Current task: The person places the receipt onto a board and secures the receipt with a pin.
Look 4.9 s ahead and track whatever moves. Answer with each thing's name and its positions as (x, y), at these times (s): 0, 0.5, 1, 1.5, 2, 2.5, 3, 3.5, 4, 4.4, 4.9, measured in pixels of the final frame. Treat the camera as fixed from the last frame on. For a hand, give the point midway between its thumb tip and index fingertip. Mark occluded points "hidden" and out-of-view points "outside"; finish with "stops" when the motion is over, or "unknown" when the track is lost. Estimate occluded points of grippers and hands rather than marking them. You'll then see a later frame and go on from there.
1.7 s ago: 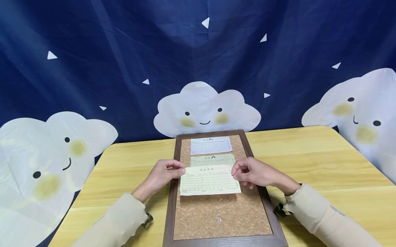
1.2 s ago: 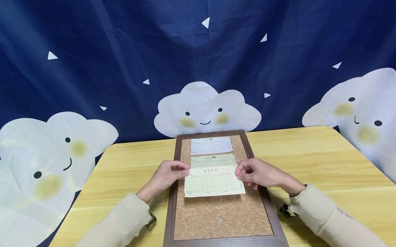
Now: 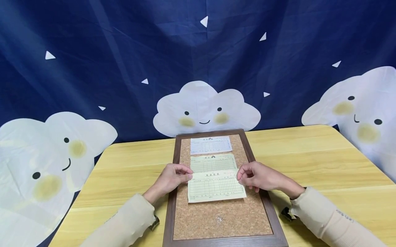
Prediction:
pale yellow receipt: (216, 186) (217, 188) (217, 190) (216, 192) stops
left hand: (191, 176) (191, 178) (192, 181) (192, 183) stops
right hand: (239, 183) (240, 186) (241, 188) (241, 191) stops

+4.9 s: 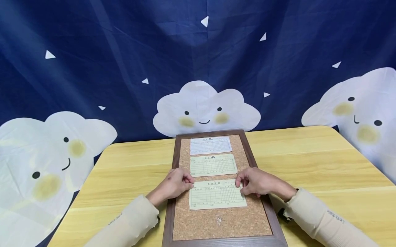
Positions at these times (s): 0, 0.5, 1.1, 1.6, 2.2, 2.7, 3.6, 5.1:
left hand: (191, 186) (191, 194) stops
right hand: (240, 192) (241, 191) (245, 190) (252, 185) (264, 182) (273, 180) (281, 181) (286, 189)

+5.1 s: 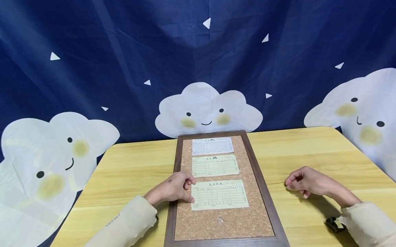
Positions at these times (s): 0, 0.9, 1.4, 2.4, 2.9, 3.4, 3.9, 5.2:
small metal push pin: hidden hidden hidden (279, 182) (271, 180) (269, 179) (267, 178) (261, 177)
right hand: (288, 190) (290, 188) (289, 186) (280, 183) (273, 180) (272, 181) (269, 180) (261, 178)

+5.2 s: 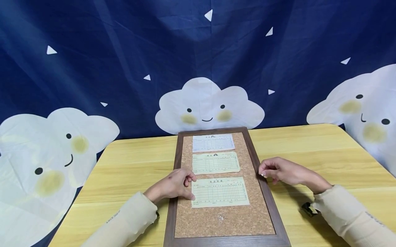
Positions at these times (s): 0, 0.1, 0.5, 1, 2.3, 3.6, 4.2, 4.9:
small metal push pin: (262, 175) (261, 175) (257, 173) (253, 173) (242, 171) (233, 172) (229, 173) (224, 174)
right hand: (262, 176) (261, 176) (257, 176) (252, 176) (241, 174) (232, 174) (228, 174) (223, 175)

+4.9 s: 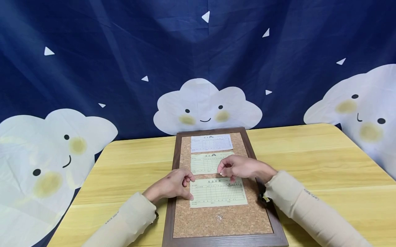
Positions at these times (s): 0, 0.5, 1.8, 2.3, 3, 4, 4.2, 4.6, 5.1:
small metal push pin: (222, 174) (218, 176) (214, 179) stops
right hand: (221, 175) (218, 177) (213, 181) stops

